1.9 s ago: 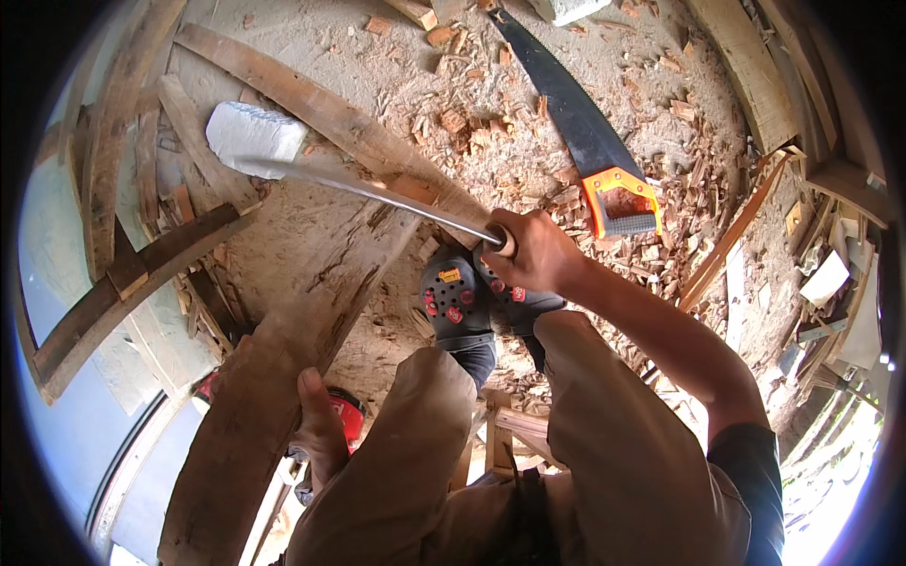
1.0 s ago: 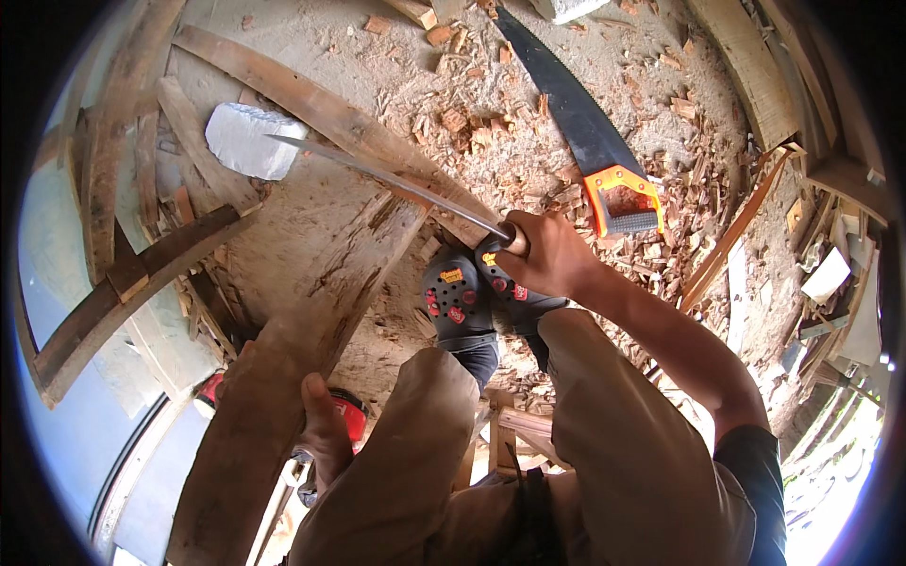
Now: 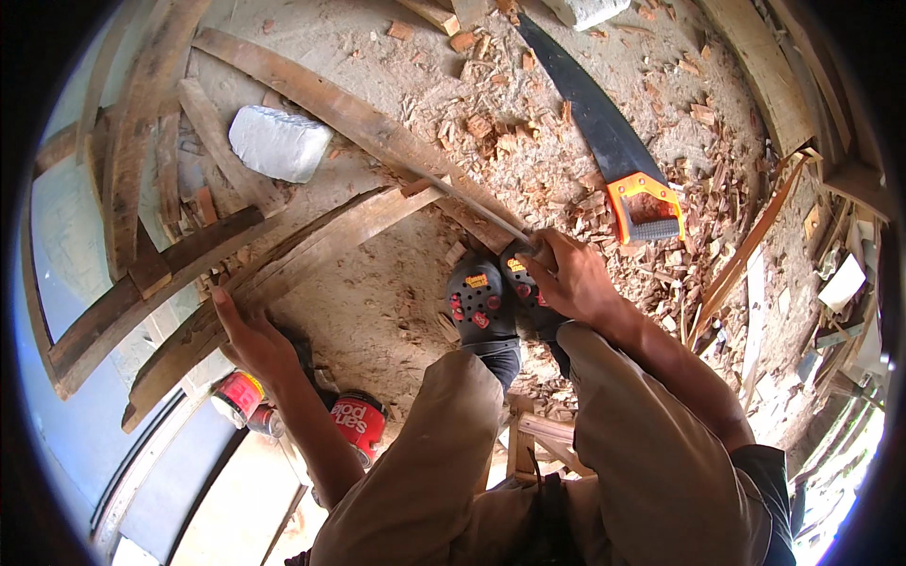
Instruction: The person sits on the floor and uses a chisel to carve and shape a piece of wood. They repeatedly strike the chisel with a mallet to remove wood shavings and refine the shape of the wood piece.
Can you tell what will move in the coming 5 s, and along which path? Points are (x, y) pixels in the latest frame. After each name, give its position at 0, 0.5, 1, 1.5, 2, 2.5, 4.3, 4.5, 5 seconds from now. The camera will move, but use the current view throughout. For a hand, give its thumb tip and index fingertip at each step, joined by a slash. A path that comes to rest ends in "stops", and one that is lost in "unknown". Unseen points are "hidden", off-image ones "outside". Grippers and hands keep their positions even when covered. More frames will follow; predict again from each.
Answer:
long steel machete: (467, 201) (452, 188) (479, 178) (472, 177) (490, 167) (407, 174) (429, 182) (419, 184) (409, 171)
weathered wooden plank with notched end: (266, 276) (284, 338) (303, 339) (277, 304) (284, 289) (259, 325) (263, 337) stops
left hand: (230, 294)/(221, 297) (293, 399)/(213, 326) (239, 401)/(208, 324) (250, 348)/(220, 297) (231, 325)/(237, 298) (266, 327)/(250, 310) (278, 319)/(232, 311) (282, 316)/(238, 307) (290, 316)/(252, 305)
right hand: (526, 262)/(538, 242) (513, 246)/(532, 233) (529, 244)/(549, 246) (525, 240)/(543, 242) (528, 233)/(544, 236) (501, 251)/(499, 213) (493, 248)/(496, 214) (498, 245)/(503, 214) (487, 240)/(491, 203)

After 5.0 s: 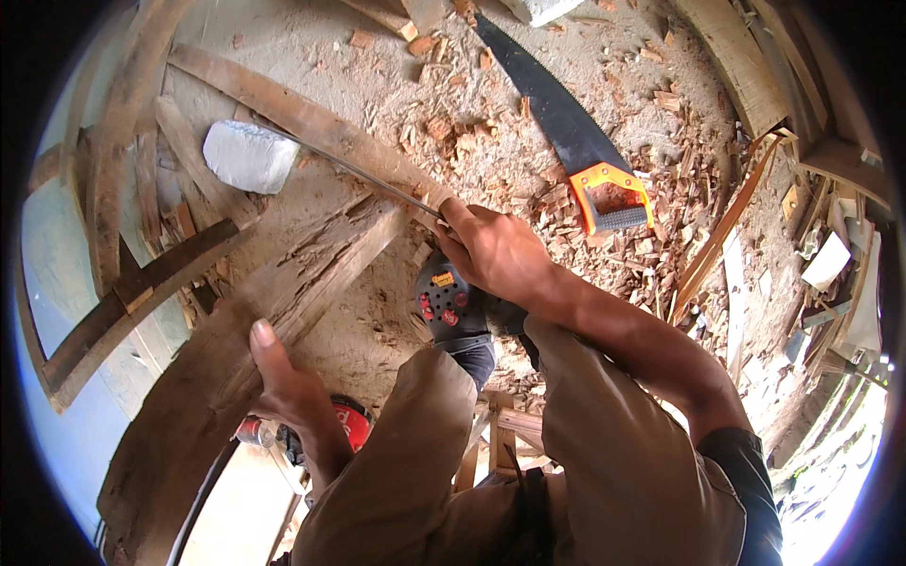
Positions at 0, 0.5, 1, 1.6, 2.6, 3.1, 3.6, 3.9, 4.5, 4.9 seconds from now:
long steel machete: (371, 177) (396, 185) (374, 190) (368, 186) (452, 173) (458, 153) (459, 174) (464, 126) (461, 156) (488, 137)
weathered wooden plank with notched end: (238, 340) (240, 336) (236, 342) (275, 346) (298, 302) (352, 268) (376, 277) (380, 266) stops
left hand: (261, 322)/(227, 314) (261, 323)/(224, 313) (258, 321)/(215, 315) (269, 365)/(255, 339) (258, 356)/(240, 318) (318, 325)/(311, 298) (366, 304)/(382, 305) (370, 241)/(372, 250) stops
right hand: (449, 239)/(452, 203) (460, 240)/(467, 209) (463, 241)/(467, 212) (450, 242)/(459, 222) (495, 230)/(515, 230) (494, 229)/(512, 230) (507, 226)/(522, 232) (498, 191)/(513, 202) (505, 201)/(518, 211) (516, 202)/(525, 217)

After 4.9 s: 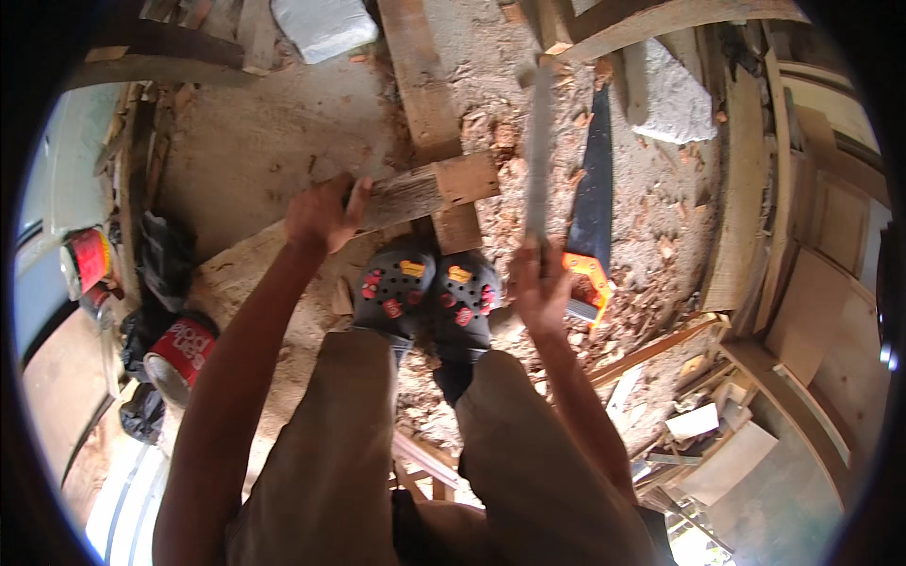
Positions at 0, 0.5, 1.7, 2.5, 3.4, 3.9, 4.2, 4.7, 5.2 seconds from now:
long steel machete: (538, 177) (505, 179) (527, 171) (485, 180) (469, 179) (522, 181) (489, 193) (513, 169) (573, 142)
right hand: (521, 244)/(512, 259) (520, 243)/(512, 257) (525, 241)/(517, 252) (520, 229)/(510, 242) (502, 236)/(504, 249) (504, 237)/(504, 250) (505, 239)/(503, 245) (513, 238)/(510, 253) (538, 213)/(525, 227)

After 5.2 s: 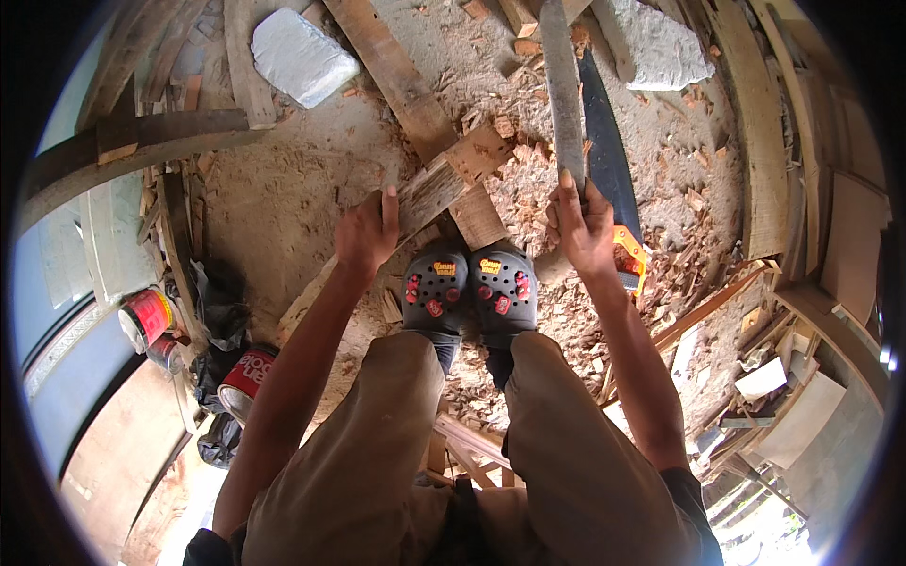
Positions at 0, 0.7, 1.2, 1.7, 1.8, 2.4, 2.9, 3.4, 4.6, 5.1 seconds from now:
long steel machete: (566, 116) (507, 156) (571, 114) (500, 141) (593, 106) (562, 117) (494, 153) (472, 174) (503, 160) (469, 172)
right hand: (550, 193)/(544, 209) (534, 195)/(539, 206) (543, 192)/(538, 200) (540, 188)/(539, 210) (543, 186)/(543, 206) (529, 196)/(529, 214) (526, 207)/(530, 221) (516, 215)/(525, 231) (531, 217)/(535, 233) (517, 219)/(526, 235)

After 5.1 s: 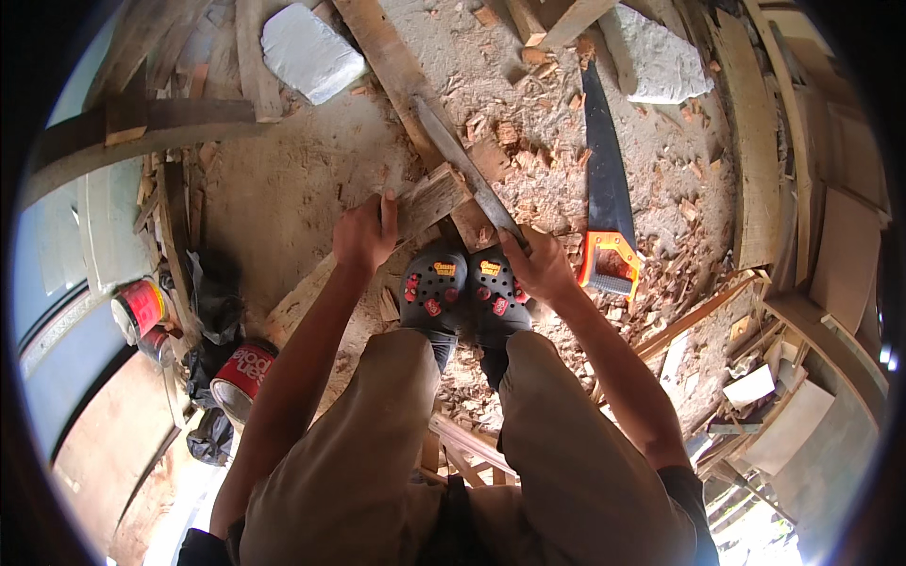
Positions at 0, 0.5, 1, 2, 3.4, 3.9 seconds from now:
long steel machete: (471, 175) (540, 150) (567, 121) (488, 155) (486, 160) (477, 165)
right hand: (516, 223)/(524, 238) (526, 209)/(523, 224) (533, 199)/(530, 218) (520, 206)/(525, 221) (523, 212)/(521, 217) (517, 213)/(520, 225)

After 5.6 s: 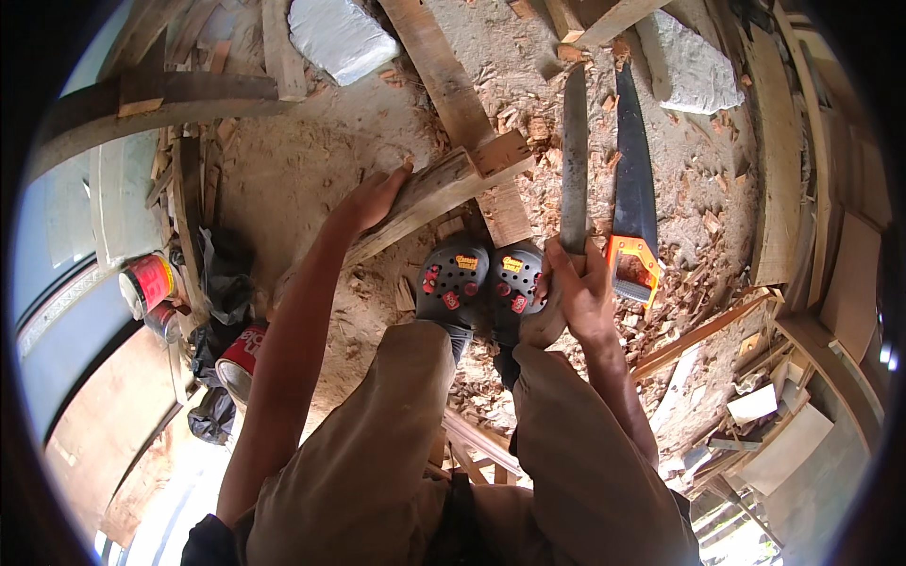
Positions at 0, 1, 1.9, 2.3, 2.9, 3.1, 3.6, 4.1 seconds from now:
long steel machete: (573, 191) (569, 158) (622, 165) (617, 173) (532, 197) (548, 190) (572, 211) (612, 183)
weathered wooden plank with notched end: (394, 212) (395, 210) (397, 210) (397, 212) (389, 217) (403, 210) (411, 208) (413, 206)
left hand: (406, 177)/(403, 174) (405, 167)/(389, 193) (403, 166)/(378, 200) (403, 169)/(378, 201) (395, 175)/(372, 198) (404, 164)/(379, 201) (423, 166)/(401, 194) (423, 164)/(394, 193)
right hand: (552, 243)/(550, 252) (545, 221)/(541, 220) (574, 219)/(568, 214) (558, 234)/(547, 229) (514, 250)/(509, 251) (529, 255)/(539, 237) (555, 252)/(539, 262) (575, 236)/(557, 243)

